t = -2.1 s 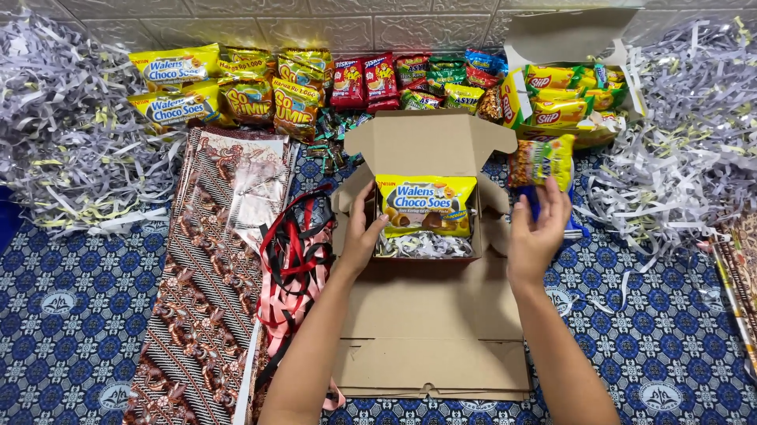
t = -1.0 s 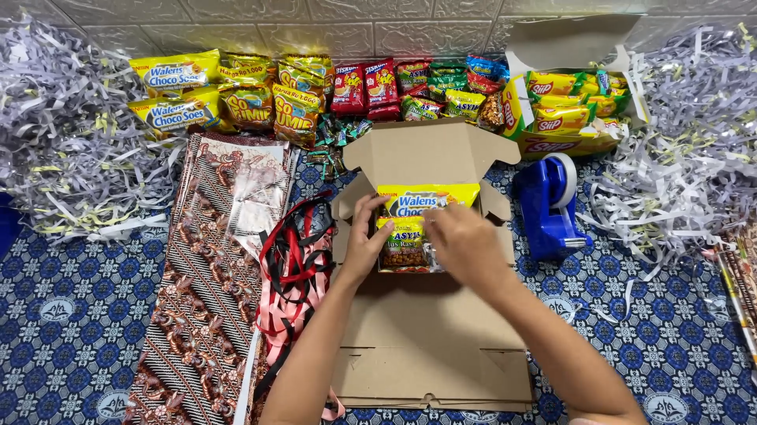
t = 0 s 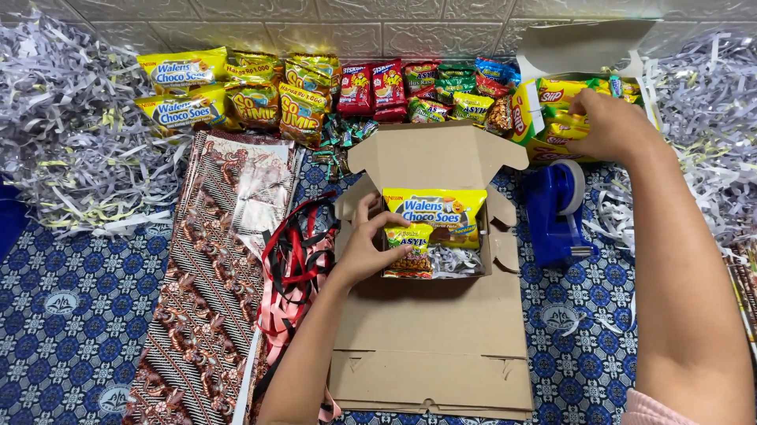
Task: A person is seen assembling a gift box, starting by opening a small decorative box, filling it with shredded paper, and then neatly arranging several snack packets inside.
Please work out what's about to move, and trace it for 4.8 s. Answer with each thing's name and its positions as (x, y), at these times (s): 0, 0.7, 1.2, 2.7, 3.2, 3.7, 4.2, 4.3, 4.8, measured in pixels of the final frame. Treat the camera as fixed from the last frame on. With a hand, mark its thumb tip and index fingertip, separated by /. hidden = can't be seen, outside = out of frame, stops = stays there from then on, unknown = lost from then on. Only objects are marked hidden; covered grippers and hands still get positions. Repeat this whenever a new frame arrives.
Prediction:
floral kraft gift box: (434, 234) (437, 236) (432, 234) (425, 230) (417, 233) (427, 231) stops
pair of yellow-green Siip packets: (568, 128) (452, 231) (445, 249) (433, 249) (454, 249) stops
red snack packet: (388, 85) (388, 85) (388, 85) (388, 85) (384, 87) (392, 79) (427, 254) (428, 255) (413, 269)
left hand: (409, 248)/(407, 230) (409, 263)/(414, 235) (407, 262)/(410, 237) (413, 250)/(405, 209) (419, 249)/(405, 210) (415, 245)/(405, 207) (400, 262)/(405, 210) (395, 264)/(405, 212) (381, 236)/(393, 209)
right hand: (570, 148)/(576, 116) (453, 252)/(446, 210) (456, 268)/(443, 230) (418, 241)/(416, 210) (380, 91)/(399, 86) (402, 79)/(398, 74) (441, 253)/(434, 237) (440, 254)/(429, 230) (426, 271)/(421, 262)

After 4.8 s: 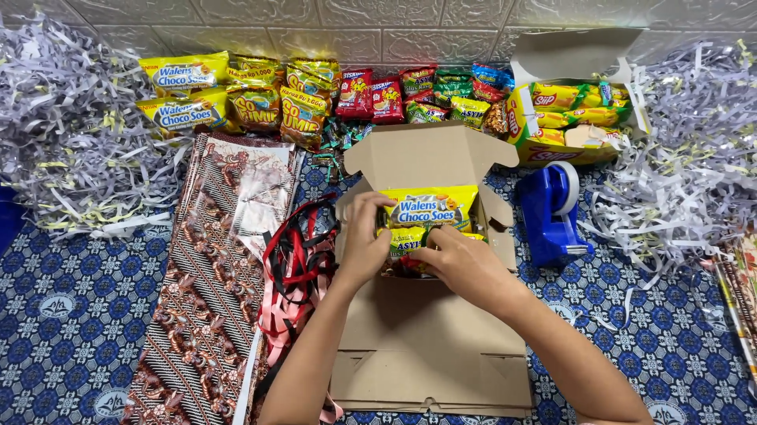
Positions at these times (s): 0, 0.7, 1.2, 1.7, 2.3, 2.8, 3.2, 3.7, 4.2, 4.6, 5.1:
red snack packet: (414, 266) (425, 266) (426, 265) (425, 266) stops
handful of teal-brown wrapped candies: hidden hidden (343, 133) (315, 139) (415, 220) (410, 215) (419, 214) (437, 218) (430, 207) (428, 210) (427, 217)
left hand: (382, 234)/(395, 207) (366, 164)/(362, 127) (361, 152)/(354, 155) (314, 135)/(312, 134) (422, 215)/(435, 195) (372, 172)/(350, 164) (388, 207)/(358, 180) (394, 224)/(401, 222) (367, 185)/(371, 183) (411, 201)/(423, 182) (404, 170)/(400, 157)
right hand: (427, 267)/(422, 258) (449, 272)/(445, 268) (450, 276)/(445, 274) (452, 275)/(449, 276) (450, 276)/(446, 274) (423, 251)/(399, 226) (433, 214)/(432, 214) (462, 193)/(455, 188) (442, 225)/(440, 192) (452, 235)/(445, 223) (465, 216)/(460, 200)

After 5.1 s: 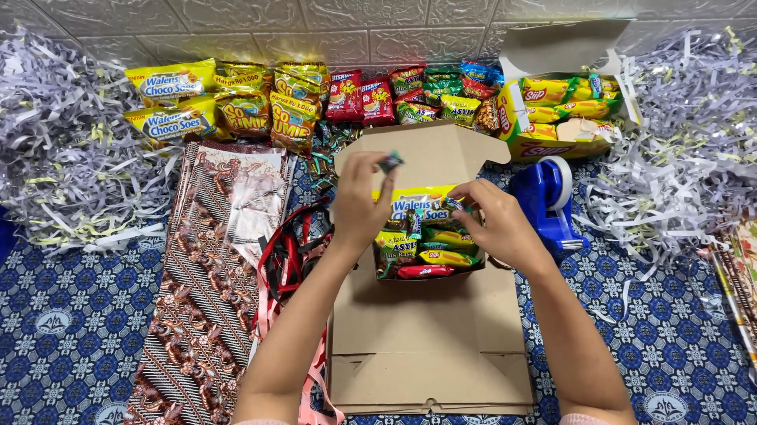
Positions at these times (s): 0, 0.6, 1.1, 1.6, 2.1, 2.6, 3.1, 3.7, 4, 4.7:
handful of teal-brown wrapped candies: (420, 217) (399, 219) (406, 218) (406, 218) (406, 218) (406, 218) (406, 218) hidden hidden hidden
left hand: (395, 172)/(390, 159) (354, 198)/(345, 197) (323, 181)/(311, 160) (407, 225)/(405, 203) (410, 229)/(404, 205) (385, 201)/(387, 189) (317, 151)/(353, 145) (423, 310)/(444, 239) (419, 282)/(441, 252) (417, 262)/(433, 254)
right hand: (458, 215)/(452, 199) (406, 226)/(391, 209) (415, 229)/(407, 203) (416, 233)/(411, 204) (419, 233)/(414, 205) (428, 220)/(419, 204) (424, 219)/(420, 210) (440, 225)/(443, 234) (471, 258)/(474, 270) (467, 256)/(446, 252)

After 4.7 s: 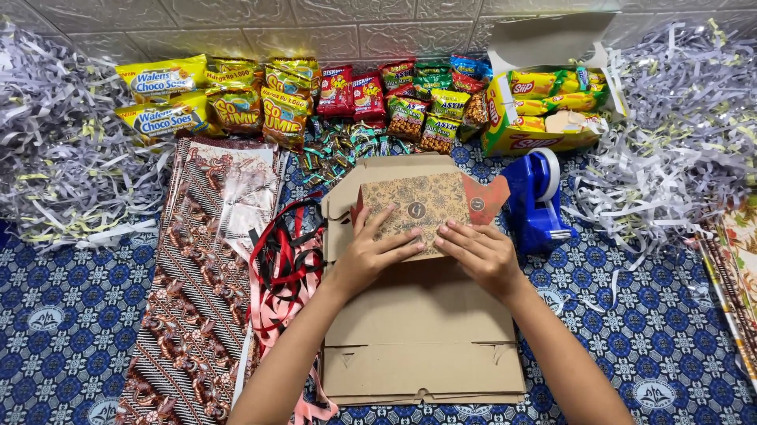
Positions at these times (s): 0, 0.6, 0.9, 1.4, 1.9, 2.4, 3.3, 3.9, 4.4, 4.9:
left hand: (405, 254)/(422, 245) (411, 265)/(420, 250) (409, 257)/(414, 242) (408, 254)/(406, 238) (407, 252)/(416, 247) (382, 234)/(389, 229) (409, 268)/(387, 206) (415, 265)/(396, 210) (407, 293)/(368, 201) (406, 261)/(379, 222)
right hand: (453, 246)/(433, 243) (446, 242)/(436, 240) (441, 246)/(432, 231) (434, 250)/(437, 222) (436, 254)/(429, 232) (442, 259)/(425, 238) (431, 252)/(424, 220) (423, 256)/(415, 235) (426, 263)/(410, 248) (475, 227)/(456, 234)

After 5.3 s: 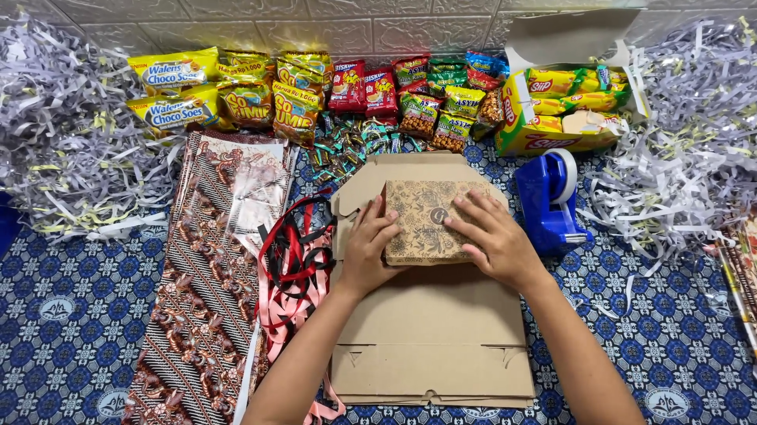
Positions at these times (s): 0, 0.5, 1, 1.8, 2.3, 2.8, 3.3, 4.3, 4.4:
floral kraft gift box: (438, 222) (435, 222) (435, 209) (438, 205) (436, 201) (438, 200) (438, 202) (427, 209) (427, 208)
left hand: (421, 266)/(404, 230) (423, 260)/(417, 231) (409, 276)/(418, 249) (396, 249)/(410, 236) (417, 252)/(404, 230) (420, 256)/(407, 234) (409, 246)/(426, 242) (394, 250)/(416, 232) (387, 249)/(414, 231)
right hand: (459, 251)/(444, 219) (444, 272)/(429, 244) (463, 223)/(456, 229) (430, 291)/(445, 268) (447, 255)/(452, 254) (443, 252)/(458, 257) (460, 251)/(473, 234) (440, 239)/(439, 217) (442, 237)/(438, 219)

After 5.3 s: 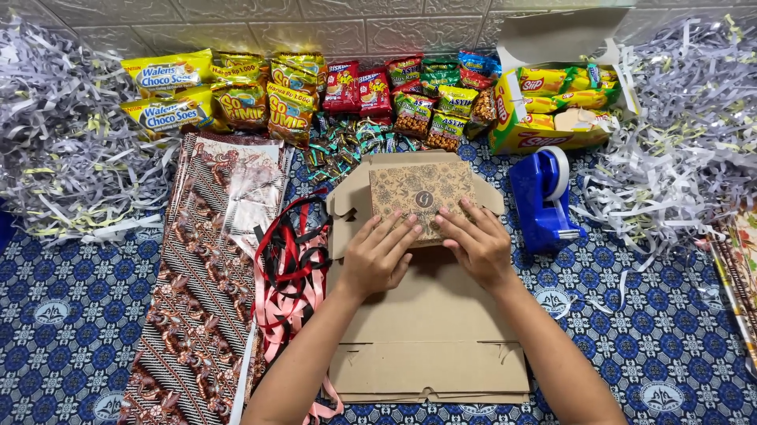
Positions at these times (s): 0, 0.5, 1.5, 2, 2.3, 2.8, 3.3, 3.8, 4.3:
left hand: (411, 252)/(421, 227) (422, 239)/(421, 231) (437, 239)/(444, 214) (445, 237)/(440, 214) (441, 236)/(435, 218) (439, 239)/(436, 217) (430, 238)/(432, 226) (389, 224)/(378, 188) (377, 219)/(372, 185)
right hand: (443, 244)/(435, 217) (436, 236)/(433, 224) (470, 198)/(475, 167) (467, 205)/(450, 188) (435, 246)/(429, 218) (434, 242)/(432, 230) (438, 236)/(435, 232) (484, 216)/(475, 198) (476, 210)/(472, 177)

